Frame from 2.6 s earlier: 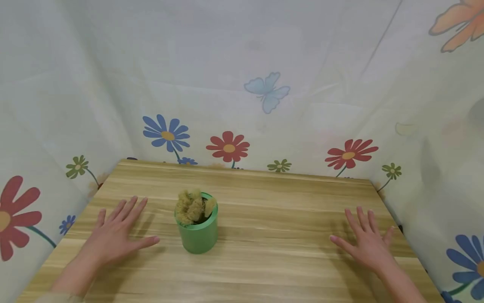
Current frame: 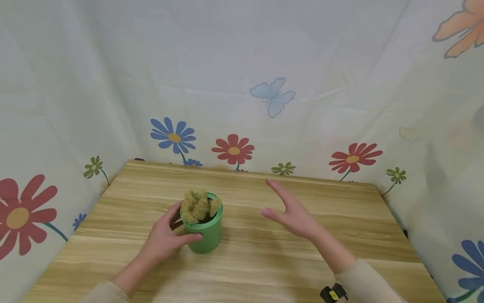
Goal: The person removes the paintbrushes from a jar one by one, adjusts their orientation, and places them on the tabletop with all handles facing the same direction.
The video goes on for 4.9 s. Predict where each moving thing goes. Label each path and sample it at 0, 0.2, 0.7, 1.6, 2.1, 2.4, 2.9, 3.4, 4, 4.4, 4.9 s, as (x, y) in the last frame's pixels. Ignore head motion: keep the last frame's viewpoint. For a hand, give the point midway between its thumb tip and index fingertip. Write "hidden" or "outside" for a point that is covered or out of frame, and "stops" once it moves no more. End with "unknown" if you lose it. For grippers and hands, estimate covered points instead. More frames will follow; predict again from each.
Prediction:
narrow paintbrush with orange handle: (214, 207) (214, 207) (214, 207) (214, 207) (215, 206) (214, 208) (212, 209) (213, 208) (218, 190) (235, 171) (255, 177)
right hand: (258, 194) (251, 193) (235, 194) (214, 201) (209, 204) (209, 206) (209, 204) (211, 190) (226, 166) (249, 145) (262, 149)

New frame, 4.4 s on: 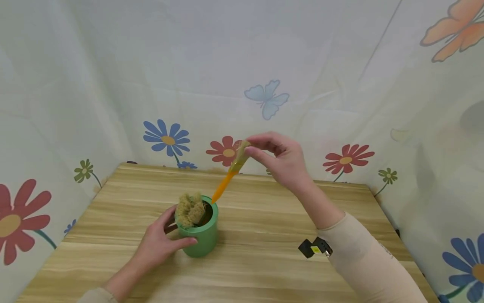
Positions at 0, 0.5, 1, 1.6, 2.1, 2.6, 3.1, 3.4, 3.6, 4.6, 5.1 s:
narrow paintbrush with orange handle: (230, 174) (249, 180) (252, 201) (244, 218) (241, 220) (240, 222) (240, 224) (242, 230) stops
right hand: (244, 149) (257, 152) (250, 175) (241, 188) (237, 192) (235, 194) (235, 196) (238, 196) (241, 195) (234, 191) (218, 198)

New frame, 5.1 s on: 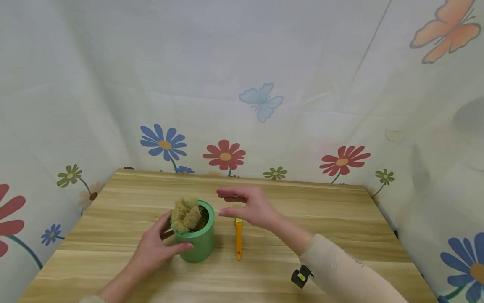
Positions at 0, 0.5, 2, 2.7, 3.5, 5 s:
wider paintbrush with orange handle: (193, 218) (193, 218) (200, 207) (211, 182) (242, 187) (253, 228)
right hand: (215, 201) (197, 210) (198, 191) (216, 162) (243, 166) (251, 197)

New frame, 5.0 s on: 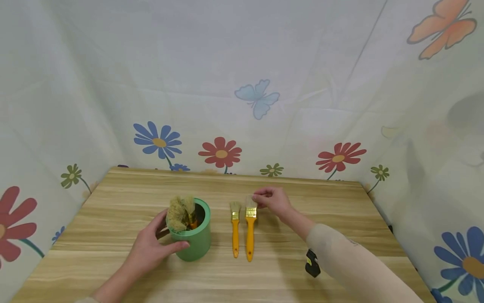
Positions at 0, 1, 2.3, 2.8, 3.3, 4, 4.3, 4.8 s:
right hand: (249, 195) (248, 200) (234, 182) (212, 187) (192, 193) (186, 198) stops

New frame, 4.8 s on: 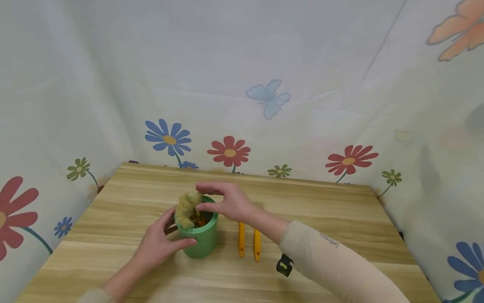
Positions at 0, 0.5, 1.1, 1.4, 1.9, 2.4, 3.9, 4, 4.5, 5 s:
slim paintbrush with orange handle: (196, 201) (197, 201) (200, 210) (200, 209) (204, 204) (215, 190) (268, 212) (270, 215) (273, 220) (275, 224)
right hand: (194, 196) (192, 197) (193, 198) (195, 197) (198, 185) (213, 166) (264, 185) (265, 186) (268, 190) (268, 195)

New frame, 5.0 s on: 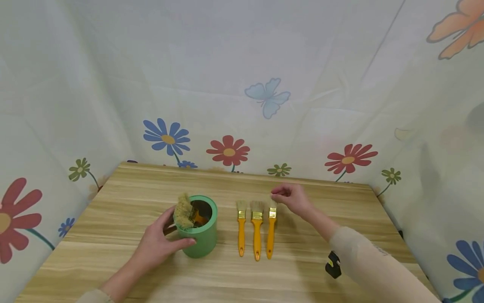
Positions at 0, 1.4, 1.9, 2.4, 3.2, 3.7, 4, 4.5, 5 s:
slim paintbrush with orange handle: (271, 226) (275, 237) stops
right hand: (267, 194) (267, 198) (268, 192) (252, 187) (215, 191) (195, 199) (188, 203) (182, 207) (179, 210)

